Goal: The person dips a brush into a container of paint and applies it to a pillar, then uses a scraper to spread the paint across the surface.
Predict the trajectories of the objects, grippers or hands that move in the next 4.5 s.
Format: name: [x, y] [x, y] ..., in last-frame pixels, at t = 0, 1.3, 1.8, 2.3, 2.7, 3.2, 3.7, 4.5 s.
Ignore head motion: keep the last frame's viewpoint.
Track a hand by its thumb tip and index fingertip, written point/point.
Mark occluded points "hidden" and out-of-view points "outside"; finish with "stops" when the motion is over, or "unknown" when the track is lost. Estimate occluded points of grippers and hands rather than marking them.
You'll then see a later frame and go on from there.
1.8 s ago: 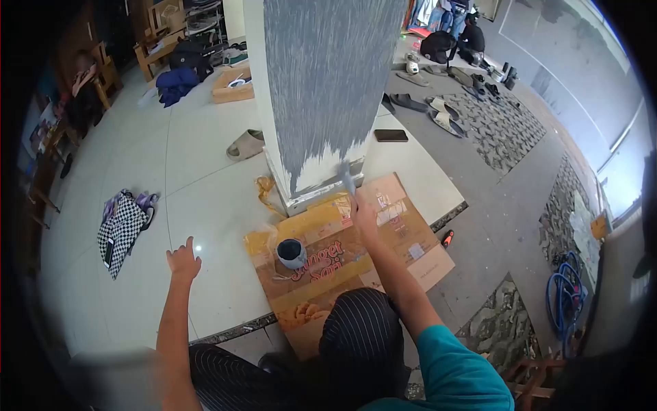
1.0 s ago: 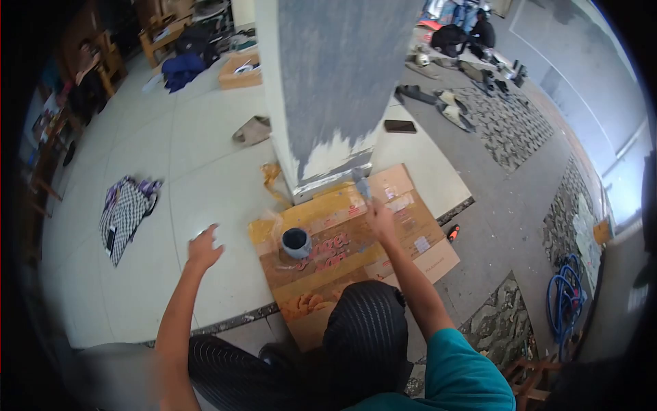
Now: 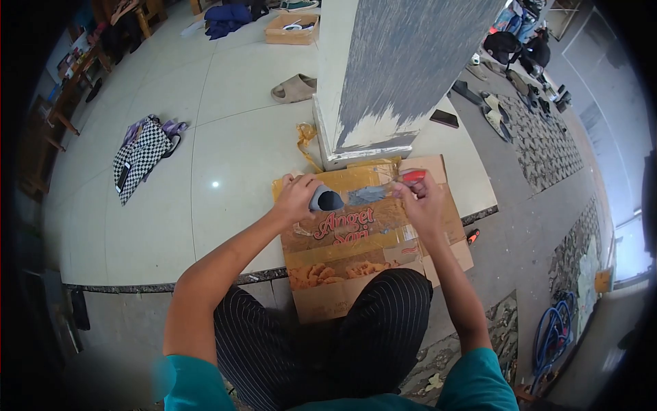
paintbrush with red-tipped handle: [382, 191] [331, 202] [336, 205] [367, 201] [381, 177] [392, 136] [368, 166] [360, 144]
left hand: [312, 217]/[321, 186] [299, 216]/[312, 189] [304, 222]/[322, 189] [325, 225]/[327, 194] [292, 228]/[292, 186] [241, 208]/[252, 172] stops
right hand: [394, 186]/[399, 178] [337, 210]/[338, 200] [343, 215]/[345, 205] [394, 199]/[391, 203] [397, 201]/[391, 200] [389, 164]/[396, 147] [374, 188]/[378, 173] [362, 172]/[369, 152]

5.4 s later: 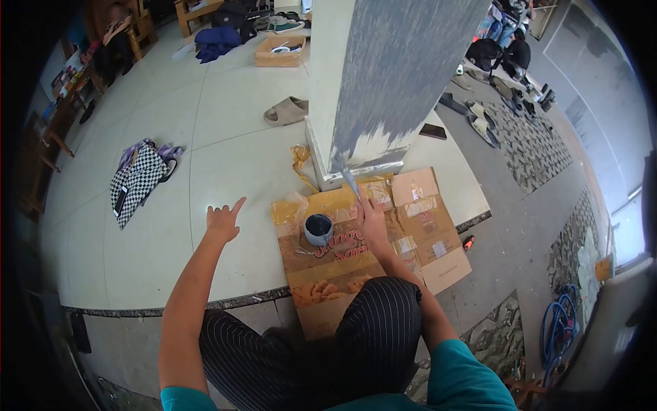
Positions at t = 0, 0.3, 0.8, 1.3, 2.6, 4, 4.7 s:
paintbrush with red-tipped handle: [350, 181] [347, 182] [346, 186] [349, 180] [353, 167] [343, 183] [351, 183]
right hand: [357, 206]/[359, 187] [356, 201]/[358, 184] [352, 207]/[355, 188] [354, 202]/[356, 183] [358, 192]/[361, 172] [352, 206]/[351, 190] [359, 206]/[359, 193]

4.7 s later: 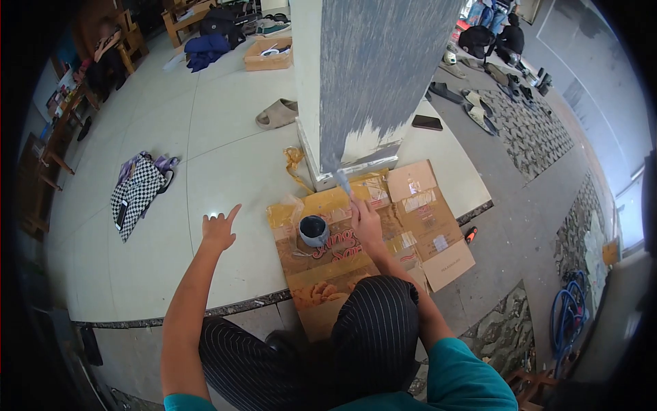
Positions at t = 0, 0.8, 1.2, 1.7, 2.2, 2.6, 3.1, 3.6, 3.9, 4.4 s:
paintbrush with red-tipped handle: [343, 182] [361, 156] [364, 176] [357, 188] [356, 182] [370, 146] [374, 169] [379, 164] [372, 152] [366, 163]
right hand: [352, 205]/[351, 192] [363, 182]/[364, 170] [368, 198]/[369, 187] [364, 206]/[366, 197] [363, 202]/[363, 193] [369, 171]/[372, 162] [374, 193]/[375, 183] [379, 189]/[381, 179] [371, 172]/[374, 162] [372, 185]/[373, 177]

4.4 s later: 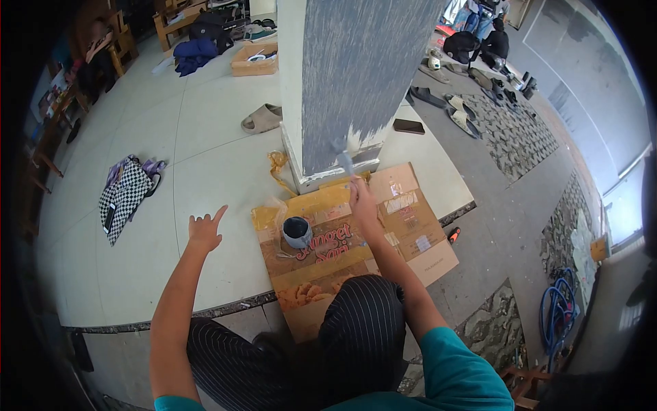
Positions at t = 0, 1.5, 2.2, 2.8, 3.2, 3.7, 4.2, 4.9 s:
paintbrush with red-tipped handle: [347, 165] [362, 171] [337, 185] [373, 165] [362, 172] [373, 164] [374, 163] [330, 181]
right hand: [354, 186]/[354, 179] [360, 178]/[359, 178] [339, 194]/[339, 196] [363, 173]/[363, 174] [356, 184]/[357, 185] [366, 173]/[365, 175] [364, 171]/[365, 174] [330, 197]/[333, 197]

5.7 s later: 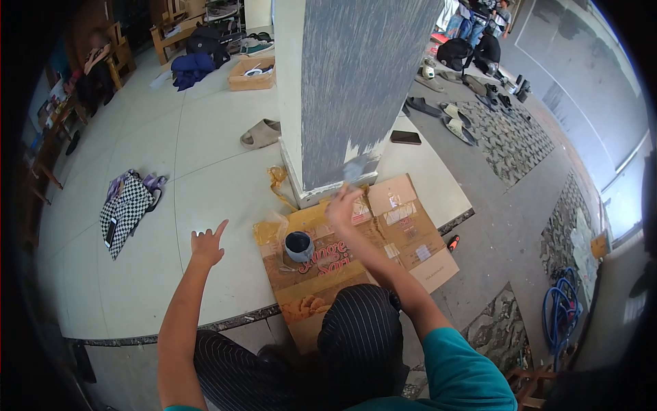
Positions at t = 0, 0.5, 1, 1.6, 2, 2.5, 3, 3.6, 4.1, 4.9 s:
paintbrush with red-tipped handle: [349, 178] [329, 189] [330, 195] [366, 175] [353, 182] [350, 186] [356, 173] [359, 187] [359, 184] [383, 151]
right hand: [340, 188]/[343, 189] [332, 200]/[336, 200] [329, 204]/[333, 205] [356, 198]/[364, 190] [354, 203]/[359, 194] [353, 205]/[358, 194] [360, 192]/[365, 179] [365, 203]/[369, 194] [366, 201]/[370, 189] [385, 173]/[393, 160]

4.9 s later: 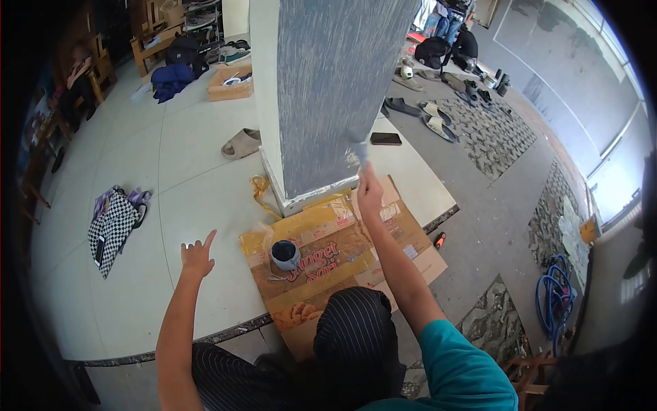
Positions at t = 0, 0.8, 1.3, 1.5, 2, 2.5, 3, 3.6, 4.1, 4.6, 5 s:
paintbrush with red-tipped handle: [362, 155] [347, 195] [355, 175] [359, 192] [357, 191] [356, 191] [359, 195] [357, 187] [360, 177] [370, 155] [378, 161]
right hand: [366, 177]/[373, 163] [352, 210]/[356, 200] [355, 194]/[360, 194] [363, 207]/[366, 208] [363, 206]/[368, 208] [362, 209]/[366, 209] [364, 208]/[368, 211] [362, 201]/[367, 205] [364, 190]/[368, 193] [369, 172]/[374, 176] [376, 178]/[379, 184]

